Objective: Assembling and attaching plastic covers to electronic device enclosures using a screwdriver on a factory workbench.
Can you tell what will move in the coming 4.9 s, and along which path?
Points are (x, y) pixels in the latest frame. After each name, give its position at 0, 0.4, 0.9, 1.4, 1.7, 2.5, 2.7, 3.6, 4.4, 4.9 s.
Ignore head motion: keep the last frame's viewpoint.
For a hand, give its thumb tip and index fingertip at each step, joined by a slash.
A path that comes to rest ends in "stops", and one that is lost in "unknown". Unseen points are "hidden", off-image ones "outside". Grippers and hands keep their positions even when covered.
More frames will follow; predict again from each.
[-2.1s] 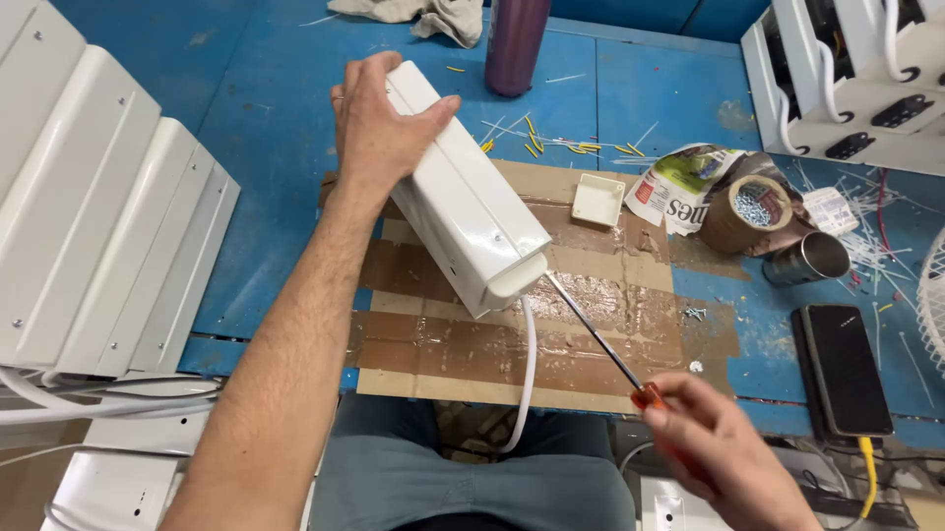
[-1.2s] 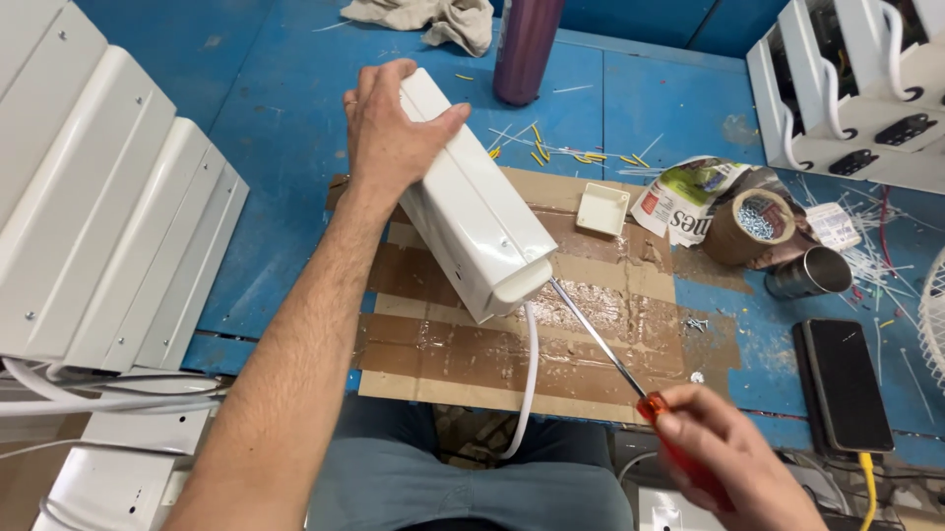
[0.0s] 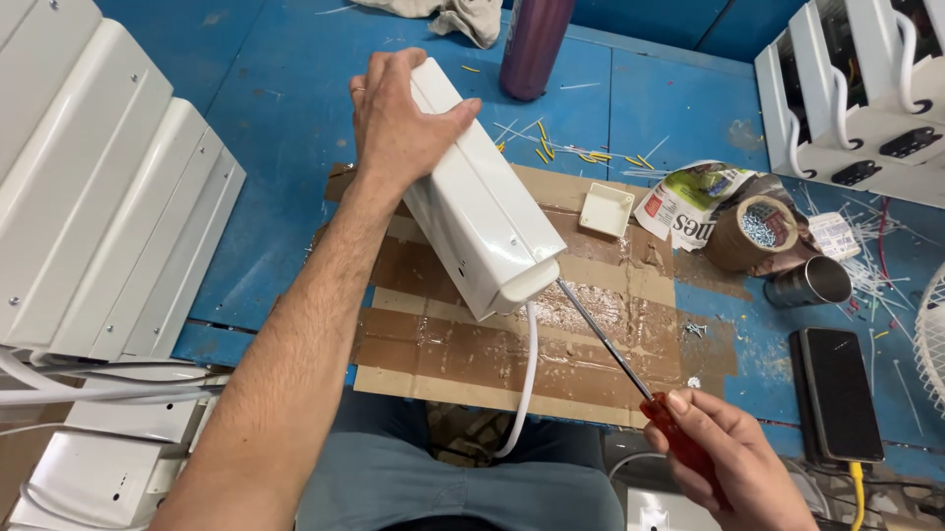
red-handled screwdriver: (650, 398) (649, 399) (650, 401) (647, 399) (645, 404) (571, 420) (575, 419) (578, 420) (636, 370) (612, 335)
right hand: (679, 393)/(648, 411) (657, 424)/(660, 405) (655, 419)/(665, 405) (657, 411)/(655, 408) (667, 441)/(661, 415) (579, 450)/(599, 424) (586, 447)/(596, 422) (610, 434)/(591, 439) (636, 398)/(652, 380) (533, 283)/(514, 305)

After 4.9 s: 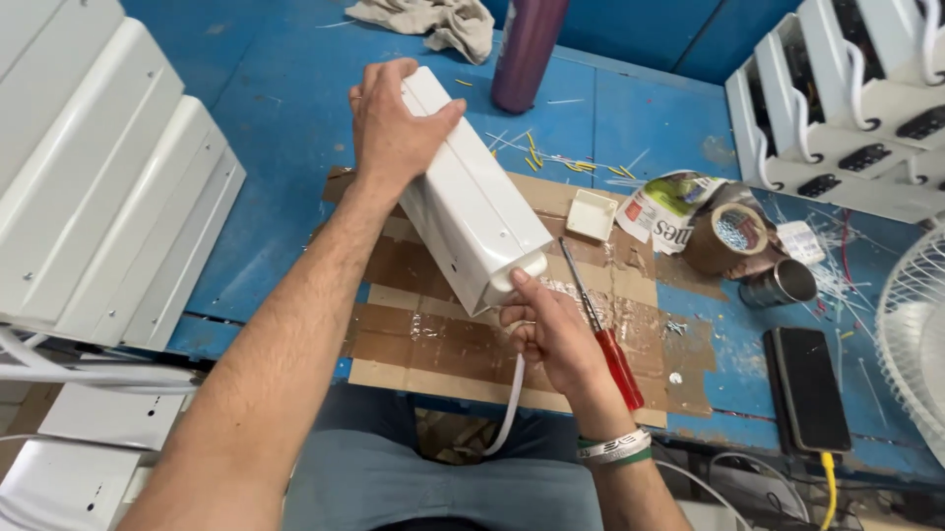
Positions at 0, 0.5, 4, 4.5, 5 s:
white metal enclosure with cable: (468, 193) (465, 188) (39, 474) (74, 439) (74, 439)
left hand: (460, 108)/(415, 62) (456, 108)/(409, 64) (115, 481)/(112, 486) (132, 487)/(133, 487) (224, 480)/(271, 462)

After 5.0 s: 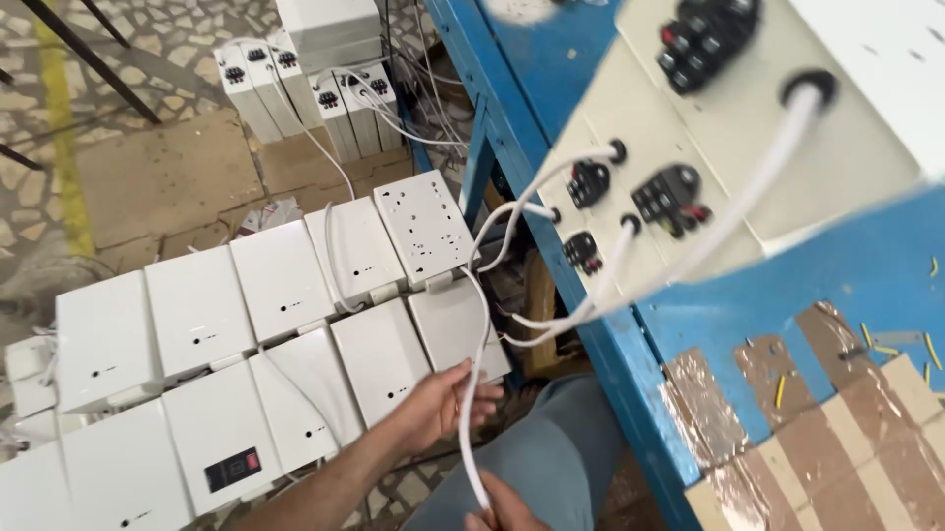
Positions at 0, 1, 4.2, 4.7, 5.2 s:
white metal enclosure with cable: (820, 103) (820, 103) (820, 103) (820, 103) (928, 10)
left hand: (461, 360)/(483, 379) (289, 52)/(285, 33) (453, 400)/(452, 406) outside/(559, 1) outside
right hand: (467, 516)/(473, 467) (502, 517)/(504, 479) unknown

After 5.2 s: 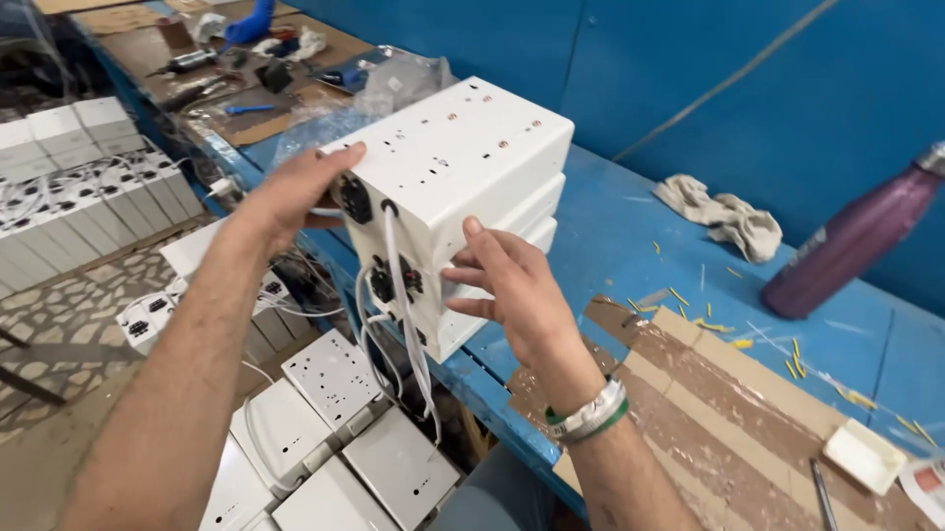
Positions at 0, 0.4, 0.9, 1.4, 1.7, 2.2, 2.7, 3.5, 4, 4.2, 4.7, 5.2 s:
white metal enclosure with cable: (450, 162) (523, 174) (719, 383) (784, 409) (785, 422) (779, 427) (771, 433) stops
small cream plastic cover: (864, 456) (864, 456) (864, 456) (864, 456) (864, 456) (864, 456) (864, 456) (863, 460) outside stops
left hand: (360, 148)/(360, 167) (483, 176)/(452, 121) (728, 468)/(707, 404) outside/(784, 487) outside/(798, 501) outside/(575, 513) (532, 471)/(532, 449) outside outside outside outside outside
right hand: (479, 224)/(463, 240) (537, 251)/(501, 239) (725, 467)/(683, 431) (778, 509)/(766, 480) outside/(806, 503) outside outside (868, 499)/(878, 481) outside outside outside outside

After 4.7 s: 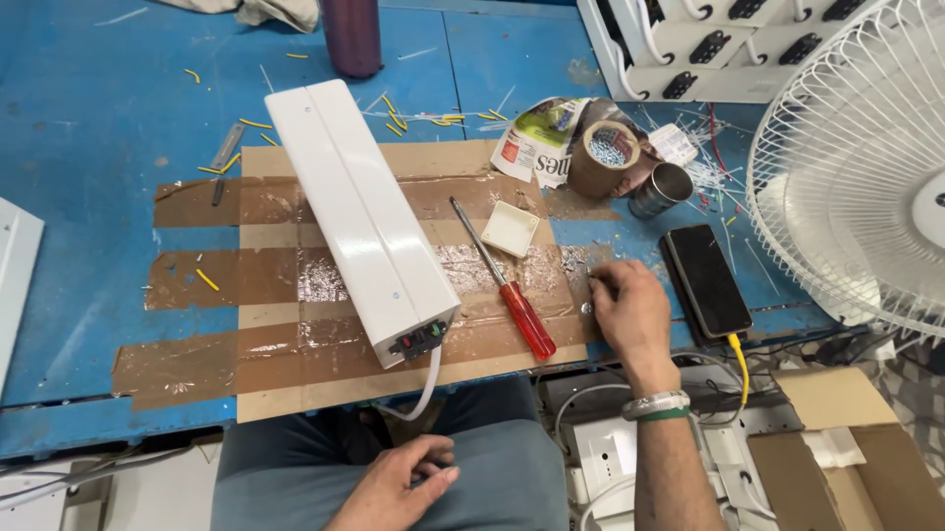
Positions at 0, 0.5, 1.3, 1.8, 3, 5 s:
small metal screw: hidden hidden hidden hidden (481, 395) (427, 389)
left hand: (452, 478)/(449, 448) (453, 477)/(449, 446) (451, 475)/(448, 443) (451, 475)/(446, 446) (474, 406)/(485, 392) (423, 386)/(437, 397)
right hand: (595, 280)/(596, 271) (588, 290)/(592, 283) (604, 286)/(590, 265) (590, 282)/(586, 263) (491, 397)/(499, 374) unknown

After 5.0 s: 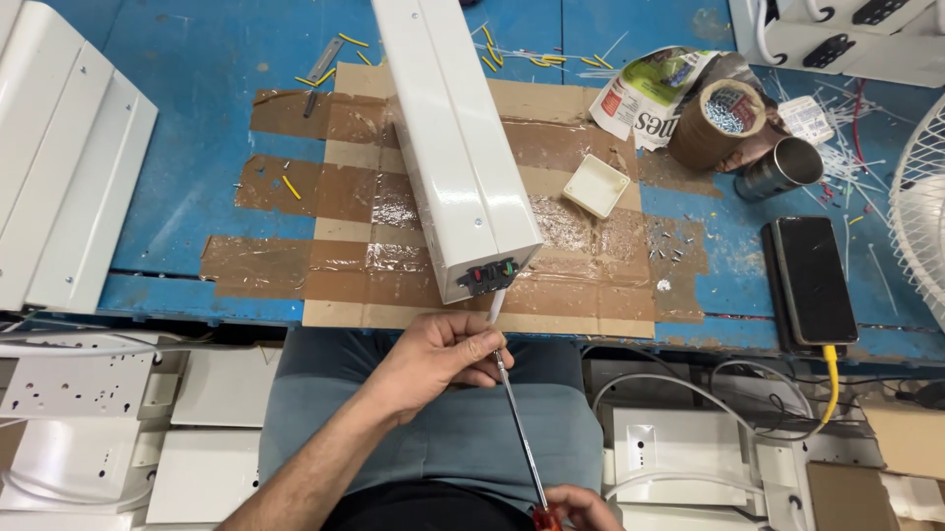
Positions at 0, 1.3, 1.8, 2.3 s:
red-handled screwdriver: hidden (684, 371) (572, 447) (570, 451)
small cream plastic cover: (595, 186) (604, 336) (486, 346) (482, 348)
small metal screw: (493, 338) (736, 219) (551, 340) (533, 339)
left hand: (491, 334)/(501, 348) (579, 337)/(574, 341) (463, 352)/(470, 341) (462, 354)/(465, 331)

